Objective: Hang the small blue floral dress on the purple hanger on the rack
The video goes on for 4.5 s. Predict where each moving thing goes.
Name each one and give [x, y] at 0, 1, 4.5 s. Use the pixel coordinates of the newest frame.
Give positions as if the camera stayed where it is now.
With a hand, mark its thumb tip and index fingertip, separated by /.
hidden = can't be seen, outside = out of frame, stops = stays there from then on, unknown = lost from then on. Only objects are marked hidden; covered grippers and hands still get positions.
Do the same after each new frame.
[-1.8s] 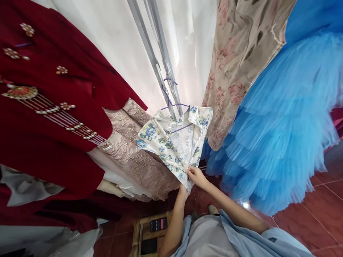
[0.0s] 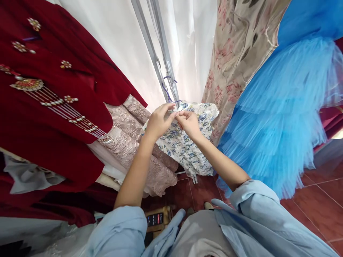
small white dress with blue flowers: [185, 143] [179, 144] [170, 159]
left hand: [171, 115]/[173, 113] [148, 127]/[151, 135] unknown
right hand: [173, 114]/[175, 119] [170, 159]/[170, 150] [197, 197]/[192, 195]

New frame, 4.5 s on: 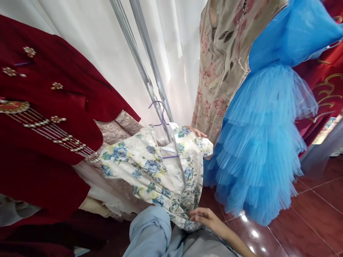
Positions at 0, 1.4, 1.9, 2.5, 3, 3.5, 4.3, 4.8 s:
small white dress with blue flowers: [163, 175] [171, 161] [171, 160] [171, 160] [177, 159] [177, 147] [176, 173] [192, 187]
right hand: [194, 218]/[188, 216] [182, 183]/[183, 184] [177, 167]/[179, 172] [163, 117]/[161, 123] [164, 133]/[165, 142] [172, 147]/[173, 154] [160, 179]/[160, 166] [193, 163]/[197, 165]

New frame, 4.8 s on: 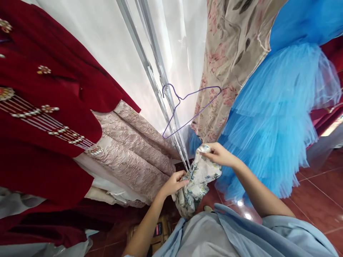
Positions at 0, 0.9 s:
small white dress with blue flowers: [197, 178] [201, 158]
left hand: [187, 179]/[188, 180] [163, 126]/[162, 131]
right hand: [199, 155]/[203, 157] [228, 142]/[230, 145]

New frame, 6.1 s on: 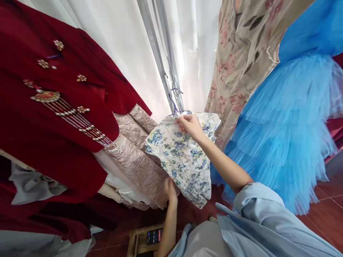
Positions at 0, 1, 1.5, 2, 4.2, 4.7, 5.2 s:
small white dress with blue flowers: [183, 153] [176, 145] [198, 153] [205, 162] hidden [191, 174] [183, 180]
left hand: [163, 169]/[167, 166] [132, 108]/[136, 116] [188, 155]/[192, 159] [176, 166]/[175, 167] unknown
right hand: [176, 116]/[177, 123] [183, 167]/[184, 172] [184, 169]/[187, 170] [208, 119]/[208, 119] [194, 196]/[193, 199] [189, 174]/[189, 172] [199, 170]/[188, 177]

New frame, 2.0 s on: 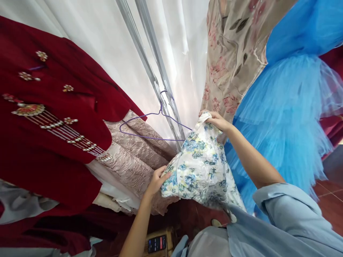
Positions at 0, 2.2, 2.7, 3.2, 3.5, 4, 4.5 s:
small white dress with blue flowers: [201, 168] hidden [190, 178] [182, 185] [192, 192] [213, 187] [219, 167]
right hand: [202, 123]/[202, 123] [192, 204]/[191, 207] [187, 179]/[187, 177] [197, 175]/[186, 183] [199, 179]/[196, 176] [212, 153]/[221, 157] unknown

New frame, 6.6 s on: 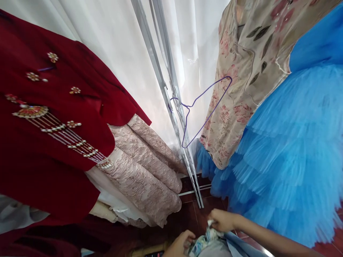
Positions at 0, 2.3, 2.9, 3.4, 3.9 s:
small white dress with blue flowers: [206, 241] [202, 163] [182, 155] [185, 156] [185, 157]
purple wire hanger: [201, 111] hidden [183, 131] stops
left hand: outside/[197, 241] [176, 139]/[178, 131] [177, 175]/[170, 172] [186, 177]/[186, 172] [186, 182]/[185, 178]

